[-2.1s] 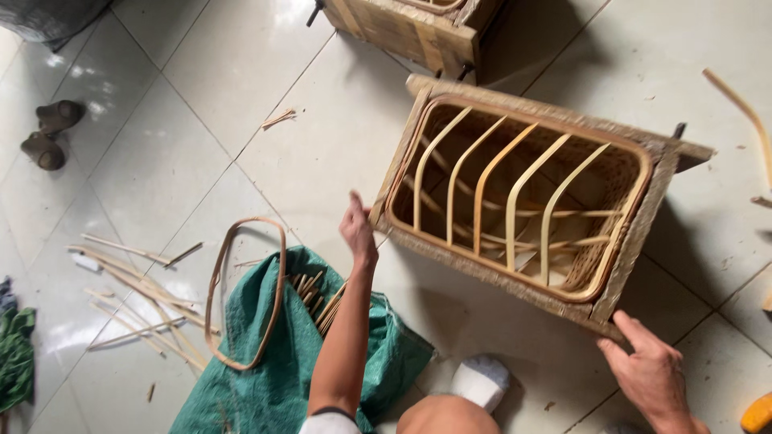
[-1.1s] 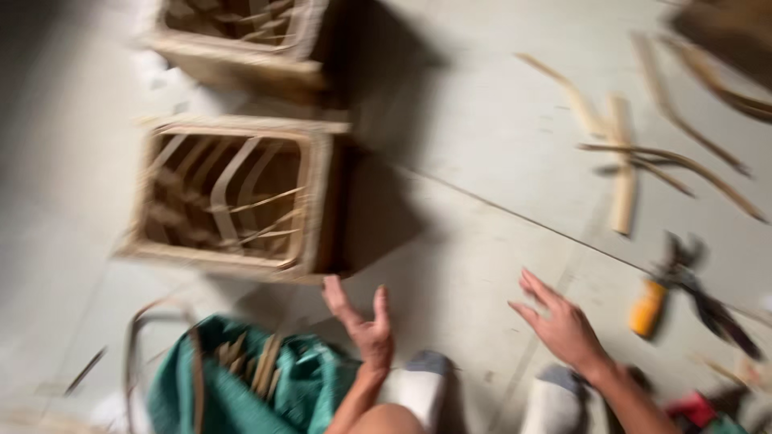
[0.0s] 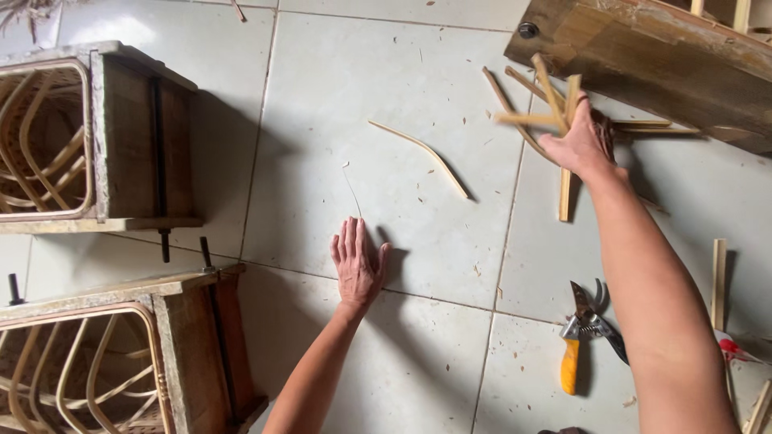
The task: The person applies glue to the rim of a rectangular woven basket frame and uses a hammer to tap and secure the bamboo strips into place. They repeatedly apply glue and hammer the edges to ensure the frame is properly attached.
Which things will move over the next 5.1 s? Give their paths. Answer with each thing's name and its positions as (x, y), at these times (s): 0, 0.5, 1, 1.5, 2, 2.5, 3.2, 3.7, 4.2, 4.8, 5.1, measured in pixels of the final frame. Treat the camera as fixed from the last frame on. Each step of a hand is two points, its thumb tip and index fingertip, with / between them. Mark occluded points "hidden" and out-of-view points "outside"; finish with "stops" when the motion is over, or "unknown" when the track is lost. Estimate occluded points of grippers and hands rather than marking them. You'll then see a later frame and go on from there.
wooden mold with woven basket: (657, 54) (657, 54) (657, 54) (657, 54) outside (528, 108) (429, 260) (433, 274) (460, 282) (455, 303) (489, 280)
bunch of bamboo strips: (564, 121) (538, 161) (563, 360) (631, 380) (631, 380) (631, 380) (631, 380) (631, 380) (631, 380) (631, 380) hidden
thin curved bamboo strip: (426, 148) (426, 148) (426, 148) (511, 231) hidden hidden (627, 389) hidden hidden hidden hidden
left hand: (385, 245)/(356, 219) (388, 172)/(399, 144) (440, 158)/(429, 125) (516, 296)/(522, 296) (506, 327)/(508, 301) (415, 279)/(404, 234) (425, 387)/(391, 369) (452, 407)/(428, 384) (420, 410)/(439, 402) (415, 430)/(413, 417) (387, 369)/(378, 337)
right hand: (541, 141)/(586, 87) (505, 172)/(519, 146) (578, 391)/(596, 372) (550, 15)/outside (489, 32)/(531, 43) (428, 209)/(455, 207) outside/(534, 417) (594, 414)/(608, 407) outside outside/(576, 433) outside/(523, 431)

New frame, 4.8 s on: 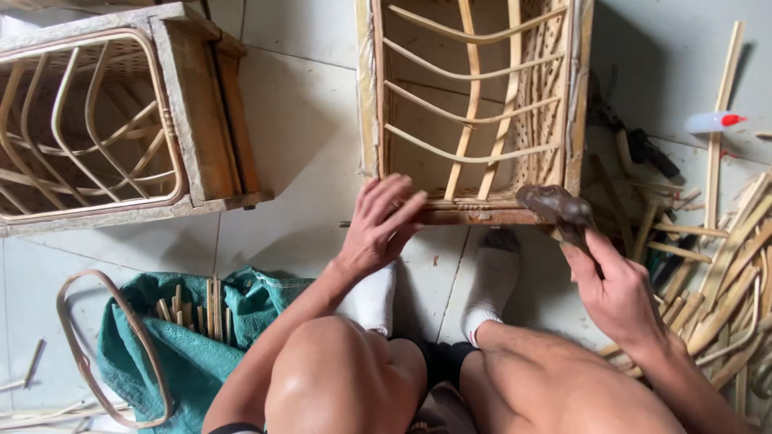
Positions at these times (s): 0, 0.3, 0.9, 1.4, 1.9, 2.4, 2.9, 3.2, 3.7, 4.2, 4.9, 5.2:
wooden mold with woven basket: (473, 99) (497, 109) (496, 85) (491, 76) (492, 71) (482, 76) (482, 78) (487, 73) (505, 68) (517, 68) (490, 71) (489, 85)
hammer: (581, 239) (501, 236) (388, 180) (378, 116) (434, 30) outside outside outside outside outside (669, 104) (645, 99)
left hand: (411, 220)/(416, 192) (380, 187)/(373, 163) (358, 190)/(376, 167) (361, 186)/(383, 166) (415, 202)/(390, 166) (435, 229)/(429, 193) (429, 228)/(426, 193) (432, 229)/(428, 191) (447, 225)/(442, 189) (453, 224)/(447, 189) (436, 223)/(429, 189) (435, 226)/(429, 192)
right hand: (570, 254)/(573, 231) (522, 253)/(523, 222) (443, 192)/(425, 167) (431, 132)/(420, 104) (453, 58)/(460, 70) outside outside outside outside outside (632, 105)/(625, 123) (623, 108)/(622, 89)

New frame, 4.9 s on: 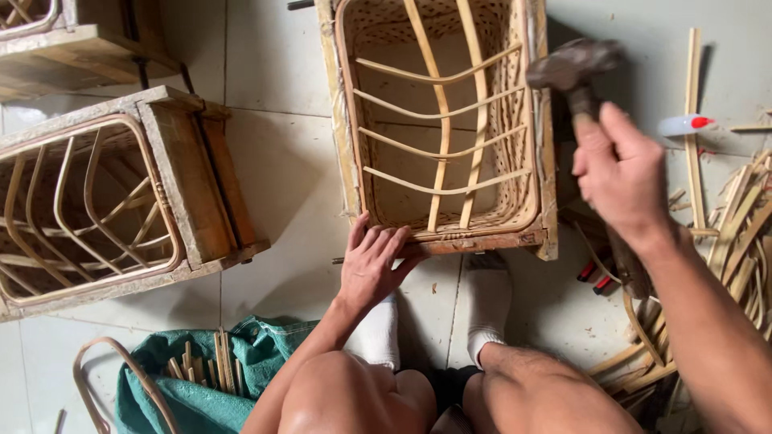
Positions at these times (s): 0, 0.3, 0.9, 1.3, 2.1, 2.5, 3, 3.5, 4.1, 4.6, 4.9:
wooden mold with woven basket: (440, 115) (440, 126) (448, 132) (448, 118) (394, 123) (433, 136) (460, 135) (463, 133) (449, 131) (458, 131) (446, 129)
hammer: (594, 135) (582, 130) (610, 257) (613, 217) (558, 287) (536, 299) stops
red-handled pliers: (597, 274) (597, 274) (597, 274) (597, 274) (597, 274) (635, 290) (674, 307) (478, 184) (428, 174) (427, 169) (408, 215)
left hand: (419, 256)/(406, 226) (419, 259)/(407, 229) (424, 255)/(411, 228) (421, 257)/(410, 230) (332, 215)/(319, 189) (352, 223)/(343, 202) (367, 217)/(354, 192) (373, 207)/(363, 186) (375, 202)/(365, 190) (377, 211)/(373, 196) (375, 233)/(366, 209)
right hand: (573, 130)/(572, 146) (569, 131)/(566, 113) (590, 246)/(586, 235) (591, 221)/(593, 200) (540, 293)/(551, 281) (598, 260)/(639, 252) (660, 309)/(660, 311) (516, 215)/(501, 178) (462, 195)/(452, 173) (468, 194)/(471, 188) (446, 237)/(438, 213)

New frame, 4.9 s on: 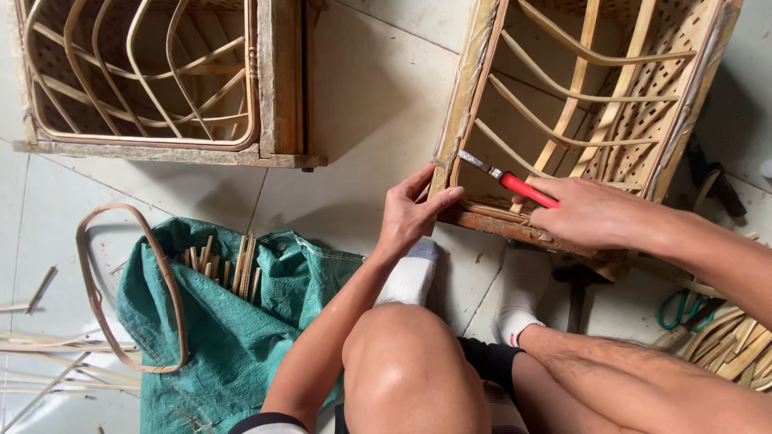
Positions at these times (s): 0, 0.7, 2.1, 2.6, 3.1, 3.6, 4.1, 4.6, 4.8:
wooden mold with woven basket: (581, 108) (597, 96) (554, 114) (543, 123) (549, 124) (517, 123) (541, 124) (538, 124) (547, 124)
red-handled pliers: (513, 183) (521, 205) (748, 86) (630, 34) (732, 34) (692, 125) (719, 123) stops
left hand: (456, 191)/(441, 164) (445, 207)/(438, 167) outside outside outside outside (551, 0)/outside (559, 6)/outside outside
right hand: (540, 219)/(529, 192) (545, 234)/(540, 220) (749, 120)/(704, 106) (643, 49)/(610, 57) (739, 56)/(701, 79) (670, 136)/(693, 144) (588, 32)/(582, 29) (602, 24)/outside (627, 14)/outside

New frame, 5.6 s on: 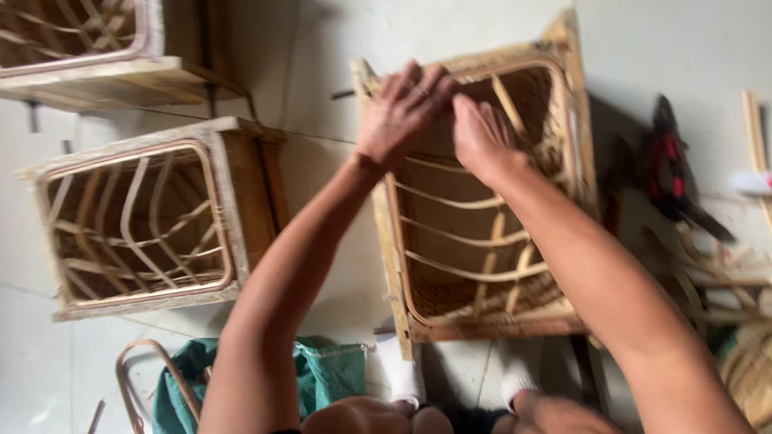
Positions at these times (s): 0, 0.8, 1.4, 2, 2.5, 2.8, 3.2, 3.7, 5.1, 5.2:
wooden mold with woven basket: (485, 199) (461, 211) (470, 222) (487, 203) (453, 201) (457, 197) (459, 196) (468, 192) (462, 194) (462, 187)
hammer: (585, 374) (595, 353) (557, 360) (488, 355) (622, 274) (609, 184) (572, 69) (470, 64) (347, 115) (351, 133)
left hand: (416, 112)/(448, 74) (414, 350)/(449, 326) (428, 344)/(426, 311) (399, 307)/(389, 273) (391, 292)/(386, 268) (391, 289)/(385, 267) (388, 281)/(383, 260) (386, 273)/(382, 255) stops
right hand: (456, 104)/(453, 89) (586, 360)/(601, 354) (563, 368)/(561, 341) (512, 367)/(495, 336) (616, 273)/(614, 279) (600, 173)/(604, 192) (559, 60)/(569, 91) (474, 79)/(481, 98) (370, 121)/(373, 113) (375, 144)/(367, 126)

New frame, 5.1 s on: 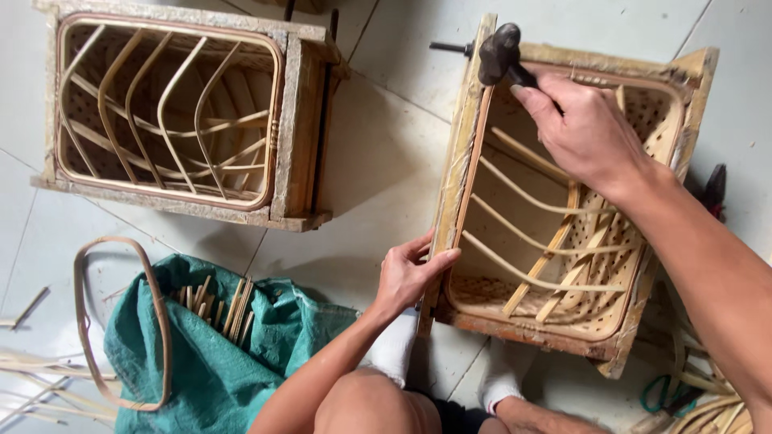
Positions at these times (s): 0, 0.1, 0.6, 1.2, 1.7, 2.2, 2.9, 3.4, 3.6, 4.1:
wooden mold with woven basket: (564, 205) (567, 199) (571, 194) (569, 204) (577, 208) (561, 219) (578, 206) (588, 211) (567, 216) (538, 229)
hammer: (525, 78) (528, 98) (485, 248) (520, 236) (490, 256) (627, 413) (669, 352) (619, 393) (575, 385) (569, 388)
left hand: (454, 253)/(437, 228) (454, 255)/(438, 229) (445, 329)/(442, 263) (441, 315)/(440, 274) (435, 312)/(436, 279) (452, 334)/(484, 320) (470, 319)/(512, 313) (480, 332)/(507, 303) (459, 280)/(490, 261) (482, 129)/(447, 75)
right hand: (534, 95)/(526, 88) (531, 120)/(519, 99) (494, 274)/(485, 233) (530, 263)/(517, 224) (506, 279)/(496, 241) (620, 422)/(639, 400) (666, 373)/(674, 355) (612, 401)/(625, 395) (568, 389)/(584, 385) (631, 384)/(641, 380)

